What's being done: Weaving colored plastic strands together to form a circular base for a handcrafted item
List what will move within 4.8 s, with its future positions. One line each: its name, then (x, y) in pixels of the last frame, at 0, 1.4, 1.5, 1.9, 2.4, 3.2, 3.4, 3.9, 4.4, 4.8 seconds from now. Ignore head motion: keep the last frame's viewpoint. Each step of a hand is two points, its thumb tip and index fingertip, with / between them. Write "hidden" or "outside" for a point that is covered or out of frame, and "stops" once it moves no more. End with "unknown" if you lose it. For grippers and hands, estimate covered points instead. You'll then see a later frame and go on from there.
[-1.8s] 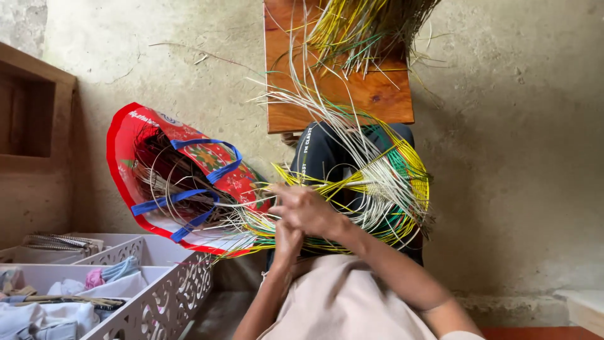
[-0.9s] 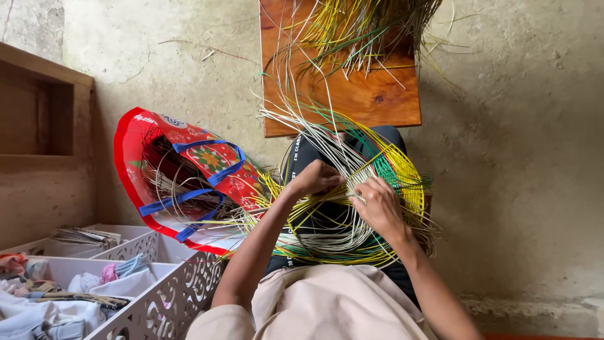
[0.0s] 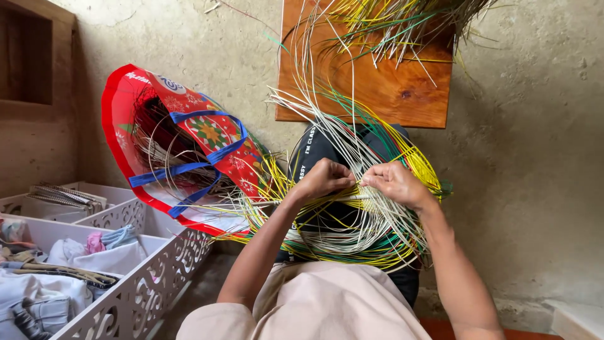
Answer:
left hand: (351, 187)/(353, 183) (348, 183)/(348, 184) (350, 184)/(349, 184) (353, 185)/(351, 183) (350, 179)/(346, 176) (353, 173)/(350, 171) (359, 177)/(353, 174) (355, 170)/(353, 169) stops
right hand: (366, 182)/(364, 189) (351, 189)/(355, 191) (359, 187)/(366, 190) (355, 174)/(351, 176) (350, 186)/(363, 192) (353, 166)/(355, 172) (348, 175)/(347, 172) (354, 177)/(360, 179) (354, 163)/(356, 172) (350, 171)/(355, 170)

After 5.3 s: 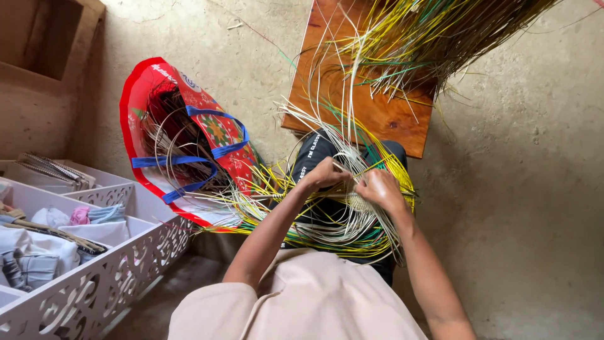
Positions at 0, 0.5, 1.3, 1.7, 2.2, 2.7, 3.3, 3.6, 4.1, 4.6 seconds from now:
right hand: (362, 182)/(368, 186) (360, 180)/(364, 186) (358, 178)/(365, 181) (355, 166)/(359, 159) (357, 176)/(366, 181) (353, 161)/(357, 166) (360, 178)/(367, 186) (356, 163)/(360, 157) (363, 177)/(371, 184) (358, 171)/(366, 172)

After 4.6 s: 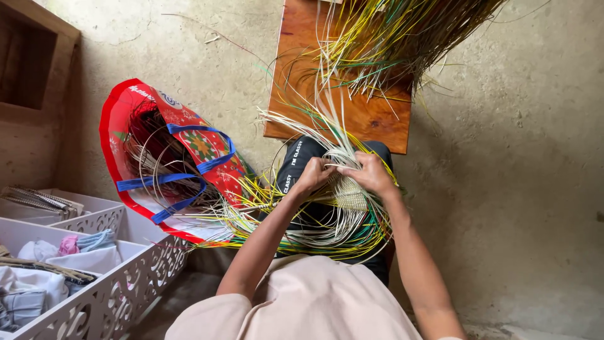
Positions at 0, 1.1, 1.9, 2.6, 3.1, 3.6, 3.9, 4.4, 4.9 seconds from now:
right hand: (342, 171)/(351, 172) (349, 180)/(356, 180) (345, 172)/(354, 172) (344, 161)/(352, 166) (354, 160)/(353, 168) (342, 172)/(349, 167) (353, 167)/(361, 171) (339, 166)/(347, 164) (338, 161)/(344, 166)

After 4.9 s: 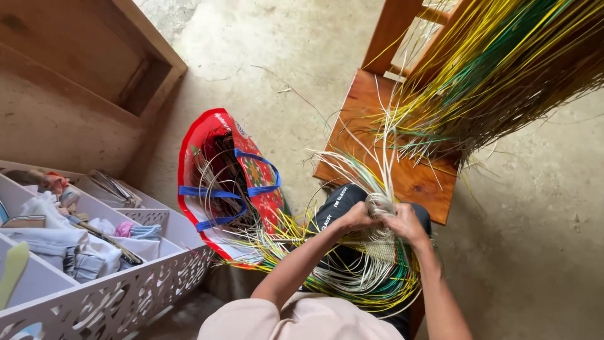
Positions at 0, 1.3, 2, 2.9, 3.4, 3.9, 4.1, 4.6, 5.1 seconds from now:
woven piece of yellow, green and white plastic strands: (379, 247) (380, 241) (378, 239) (379, 238) (380, 239) (382, 240) (384, 243) (390, 256) (390, 271)
left hand: (389, 222)/(379, 218) (386, 213)/(381, 211) (385, 211)/(380, 212) (382, 201)/(380, 204) (391, 210)/(386, 210) (392, 203)/(386, 204) (392, 208)/(388, 204) (404, 231)/(401, 221) (406, 245)/(397, 237)
right hand: (379, 213)/(384, 219) (376, 207)/(378, 204) (386, 218)/(393, 220) (380, 208)/(386, 205) (388, 208)/(392, 213) (387, 205)/(396, 203) (390, 215)/(399, 213) (413, 251)/(425, 251) (419, 256)/(429, 263)

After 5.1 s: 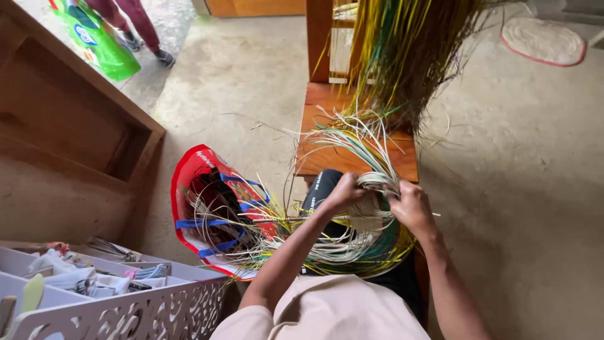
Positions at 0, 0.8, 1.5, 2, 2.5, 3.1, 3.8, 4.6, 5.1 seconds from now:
left hand: (373, 193)/(365, 191) (376, 192)/(366, 194) (374, 193)/(370, 193) (373, 195)/(366, 195) (376, 190)/(376, 185) (367, 185)/(368, 180) (370, 158)/(371, 156) (364, 139)/(367, 130) (339, 125)/(337, 117)
right hand: (384, 194)/(393, 198) (389, 193)/(399, 201) (368, 201)/(379, 196) (386, 199)/(401, 208) (381, 195)/(389, 197) (371, 199)/(371, 182) (382, 202)/(386, 196) (389, 201)/(391, 203) (389, 218)/(389, 212)

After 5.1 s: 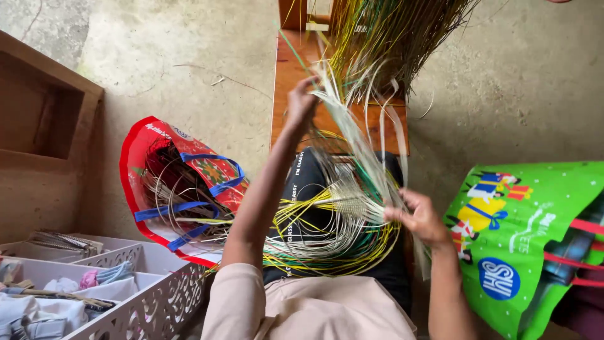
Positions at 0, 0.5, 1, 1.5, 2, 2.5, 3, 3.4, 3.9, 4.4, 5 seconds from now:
woven piece of yellow, green and white plastic strands: (350, 203) (342, 203) (344, 204) (343, 197) (342, 191) (345, 192) (347, 201) (349, 200) (351, 204) (354, 207) (356, 206)
left hand: (322, 92)/(319, 80) (280, 103)/(280, 108) (270, 105)/(267, 109) (250, 103)/(254, 100) (239, 94)/(242, 96) (230, 94)/(234, 102) (294, 118)/(290, 106) (345, 169)/(340, 169) (355, 177)/(354, 179) (357, 174)/(354, 178) (358, 171)/(357, 173)
right hand: (384, 213)/(384, 204) (380, 233)/(386, 232) (409, 217)/(410, 241) (440, 227)/(432, 236) (441, 218)/(435, 234) (454, 225)/(442, 240) (428, 228)/(447, 220) (357, 195)/(359, 188) (360, 185)/(364, 183) (360, 182)/(360, 178) (349, 160)/(348, 158)

